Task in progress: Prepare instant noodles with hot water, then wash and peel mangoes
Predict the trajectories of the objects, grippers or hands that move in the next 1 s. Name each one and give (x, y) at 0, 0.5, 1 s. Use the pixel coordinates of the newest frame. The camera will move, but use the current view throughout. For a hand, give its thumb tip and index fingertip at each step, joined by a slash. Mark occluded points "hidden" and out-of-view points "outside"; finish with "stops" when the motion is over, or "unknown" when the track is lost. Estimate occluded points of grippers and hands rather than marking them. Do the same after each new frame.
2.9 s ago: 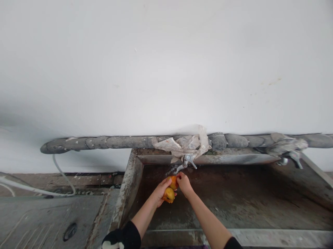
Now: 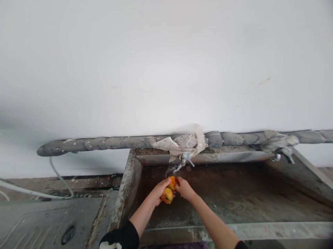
right hand: (175, 185)/(175, 184) (177, 177)/(176, 181) (174, 181)/(174, 182)

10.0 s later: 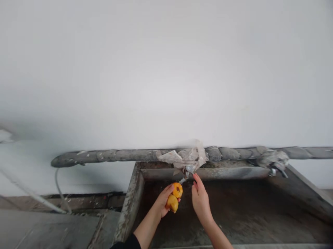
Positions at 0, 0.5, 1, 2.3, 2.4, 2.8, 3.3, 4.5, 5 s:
yellow mangoes: (174, 198) (174, 207) (171, 213) (173, 217) (173, 216) (174, 216) (174, 216) (169, 218) (155, 207)
left hand: (175, 185)/(176, 185) (171, 190)/(178, 197) (177, 210)/(174, 194) (179, 209)/(179, 200) (179, 208)/(179, 200) (179, 207)/(180, 201) (179, 206)/(180, 200) (161, 194)/(174, 213) (152, 189)/(159, 196)
right hand: (194, 184)/(193, 174) (188, 197)/(189, 185) (178, 211)/(178, 191) (180, 208)/(177, 196) (180, 207)/(178, 196) (183, 204)/(179, 194) (185, 202)/(180, 194) (191, 193)/(183, 200) (192, 186)/(185, 190)

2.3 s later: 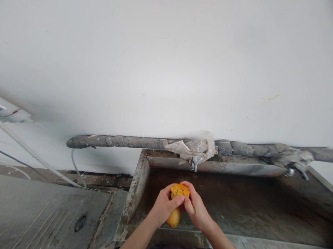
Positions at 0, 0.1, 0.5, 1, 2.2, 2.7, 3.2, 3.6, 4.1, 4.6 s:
yellow mangoes: (177, 204) (177, 204) (178, 203) (178, 204) (173, 205) (159, 193) (165, 196) (170, 199) stops
left hand: (184, 198)/(184, 190) (184, 197)/(184, 190) (184, 197)/(185, 191) (184, 196)/(185, 190) (166, 182)/(178, 202) (157, 177)/(164, 184) (161, 177)/(176, 184) (163, 178)/(182, 193) (165, 180)/(177, 179) (170, 184)/(177, 181)
right hand: (184, 197)/(182, 185) (185, 196)/(182, 185) (188, 194)/(184, 184) (190, 192)/(185, 184) (196, 185)/(187, 189) (198, 178)/(190, 181) (188, 177)/(179, 181) (181, 177)/(179, 195) (178, 188)/(178, 192) (180, 191)/(181, 194)

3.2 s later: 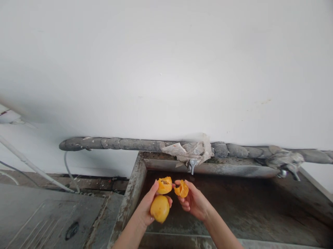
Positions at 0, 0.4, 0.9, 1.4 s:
left hand: (157, 181)/(172, 187) (160, 181)/(179, 196) (162, 183)/(173, 182) (167, 187)/(174, 184)
right hand: (185, 180)/(176, 184) (178, 180)/(176, 199) (175, 191)/(175, 195) (177, 194)/(178, 197)

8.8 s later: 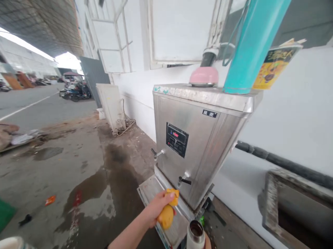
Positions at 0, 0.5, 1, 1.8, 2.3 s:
yellow mangoes: (169, 210) (184, 189) (184, 182) (181, 185) (176, 195)
white thermos bottle: hidden (173, 212) (174, 200) (176, 196) hidden
left hand: (174, 195)/(176, 198) (196, 196)/(193, 191) (197, 186)/(193, 187) (190, 191)/(189, 193) (171, 205)/(177, 198)

